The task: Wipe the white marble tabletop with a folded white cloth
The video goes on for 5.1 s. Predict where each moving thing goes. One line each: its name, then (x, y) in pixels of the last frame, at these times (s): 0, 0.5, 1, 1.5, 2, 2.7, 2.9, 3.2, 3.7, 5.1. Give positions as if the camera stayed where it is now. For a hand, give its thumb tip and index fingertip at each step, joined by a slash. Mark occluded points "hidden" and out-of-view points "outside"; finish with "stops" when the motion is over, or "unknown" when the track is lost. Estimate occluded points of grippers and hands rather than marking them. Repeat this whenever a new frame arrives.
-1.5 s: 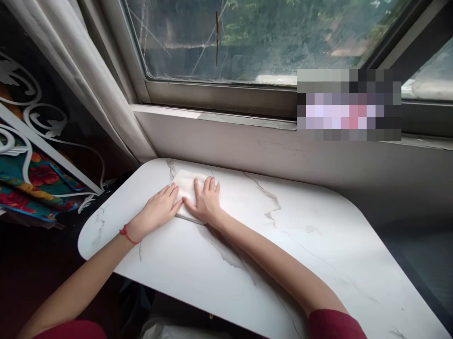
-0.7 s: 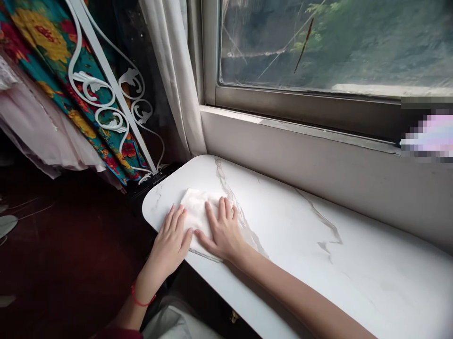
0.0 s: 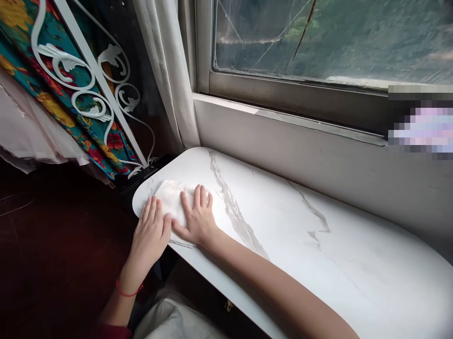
folded white cloth: (178, 211) (181, 181) (208, 160) (210, 162) (222, 174) (217, 217) (211, 227) (207, 238) (228, 203) (263, 185)
left hand: (168, 217)/(161, 198) (173, 183)/(170, 170) (201, 158)/(198, 150) (203, 157)/(203, 148) (217, 168)/(216, 163) (213, 203)/(212, 185) (206, 212)/(205, 190) (204, 219)/(203, 196) (229, 189)/(231, 182) (263, 180)/(264, 170)
right hand: (170, 221)/(183, 193) (176, 186)/(188, 168) (204, 160)/(215, 150) (206, 160)/(218, 150) (220, 176)/(231, 164) (215, 230)/(228, 204) (203, 252)/(221, 213) (198, 262)/(217, 219) (223, 214)/(240, 191) (269, 189)/(275, 176)

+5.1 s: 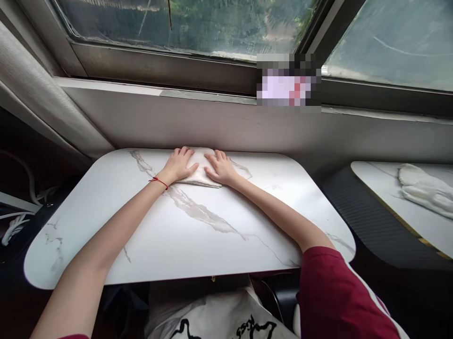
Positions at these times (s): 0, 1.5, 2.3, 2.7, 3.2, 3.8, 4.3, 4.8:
folded white cloth: (200, 168) (268, 241) (267, 197) (268, 178) (266, 167) (277, 171) (280, 190) (320, 239)
left hand: (197, 164)/(194, 154) (256, 226)/(254, 204) (259, 186)/(256, 174) (258, 170)/(256, 161) (260, 159)/(256, 154) (270, 163)/(265, 159) (274, 185)/(272, 182) (311, 228)/(304, 218)
right hand: (205, 169)/(206, 156) (264, 244)/(281, 220) (262, 194)/(270, 179) (261, 177)/(271, 165) (265, 165)/(271, 155) (276, 169)/(278, 159) (287, 190)/(285, 177) (323, 242)/(328, 222)

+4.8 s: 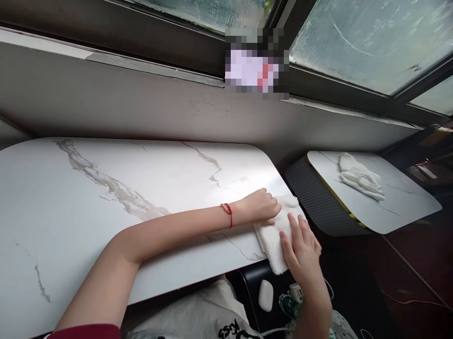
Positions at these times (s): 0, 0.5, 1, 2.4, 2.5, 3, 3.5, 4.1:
folded white cloth: (279, 230) (277, 205) (248, 163) (249, 226) (250, 227) (253, 228) (254, 228) (226, 174)
left hand: (272, 220)/(266, 210) (271, 202)/(264, 192) (231, 163)/(240, 157) (236, 208)/(242, 206) (239, 219)/(246, 213) (267, 253)/(271, 224) (273, 275)/(274, 233) (242, 191)/(241, 179)
right hand: (281, 232)/(286, 213) (280, 200)/(278, 185) (252, 158)/(250, 148) (255, 224)/(258, 202) (257, 227)/(260, 205) (272, 234)/(267, 212) (274, 233)/(269, 210) (239, 172)/(233, 160)

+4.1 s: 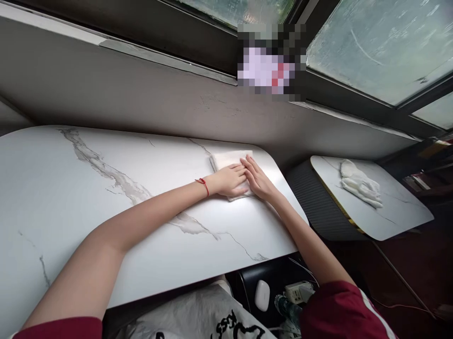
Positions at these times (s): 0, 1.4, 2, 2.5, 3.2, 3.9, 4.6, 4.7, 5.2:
folded white cloth: (233, 173) (185, 222) (167, 233) (159, 188) (126, 153) (128, 156) (73, 226) (63, 247) (2, 274)
left hand: (248, 191)/(247, 179) (187, 255)/(204, 230) (177, 266)/(190, 238) (162, 209)/(172, 195) (121, 169)/(136, 155) (122, 173)/(136, 160) (67, 262)/(95, 231) (51, 292)/(77, 251) (3, 320)/(23, 271)
right hand: (247, 172)/(240, 159) (194, 241)/(176, 210) (174, 261)/(153, 221) (159, 204)/(149, 175) (122, 165)/(116, 143) (126, 167)/(119, 147) (68, 256)/(62, 229) (49, 286)/(43, 247) outside

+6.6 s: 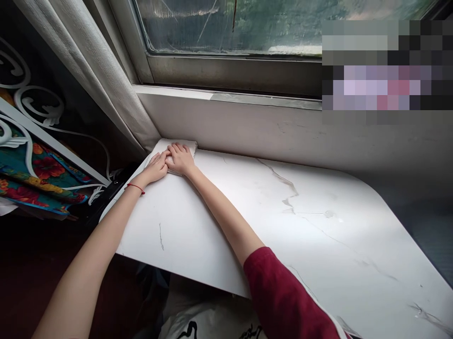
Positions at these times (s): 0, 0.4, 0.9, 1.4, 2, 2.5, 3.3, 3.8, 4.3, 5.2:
folded white cloth: (175, 156) (173, 157) (179, 183) (186, 225) (188, 243) (203, 198) (228, 166) (237, 179) (269, 256) (277, 199)
left hand: (166, 166)/(173, 155) (166, 166)/(173, 155) (175, 199)/(182, 185) (176, 224)/(178, 217) (175, 245)/(177, 221) (189, 191)/(189, 178) (219, 161)/(218, 153) (226, 174)/(227, 162) (254, 245)/(262, 221) (266, 189)/(277, 182)
right hand: (166, 159)/(168, 150) (167, 159)/(169, 149) (175, 192)/(176, 173) (177, 249)/(178, 213) (175, 283)/(177, 235) (190, 215)/(192, 188) (220, 175)/(221, 159) (227, 190)/(229, 171) (245, 275)/(255, 236) (251, 204)/(269, 189)

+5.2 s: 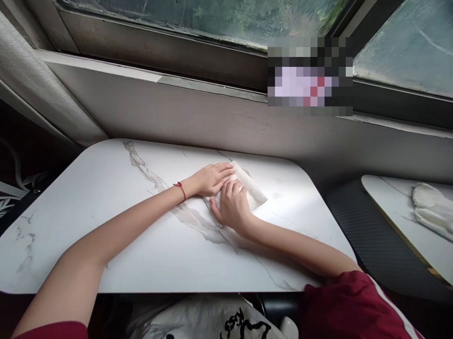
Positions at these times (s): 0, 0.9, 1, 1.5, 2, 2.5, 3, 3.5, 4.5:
folded white cloth: (235, 190) (233, 170) (233, 168) (242, 172) (243, 171) (248, 182) (276, 236) (317, 249) (286, 171)
left hand: (225, 181)/(234, 174) (224, 163)/(223, 157) (226, 163)/(222, 159) (229, 171)/(226, 172) (230, 173)/(232, 156) (237, 183)/(239, 166) (266, 241)/(271, 214) (302, 252)/(305, 223) (277, 171)/(278, 159)
right hand: (212, 198)/(227, 182) (226, 176)/(226, 162) (235, 175)/(227, 162) (234, 165)/(231, 162) (233, 167)/(242, 152) (241, 176)/(248, 160) (275, 230)/(282, 208) (308, 240)/(314, 216) (281, 168)/(285, 156)

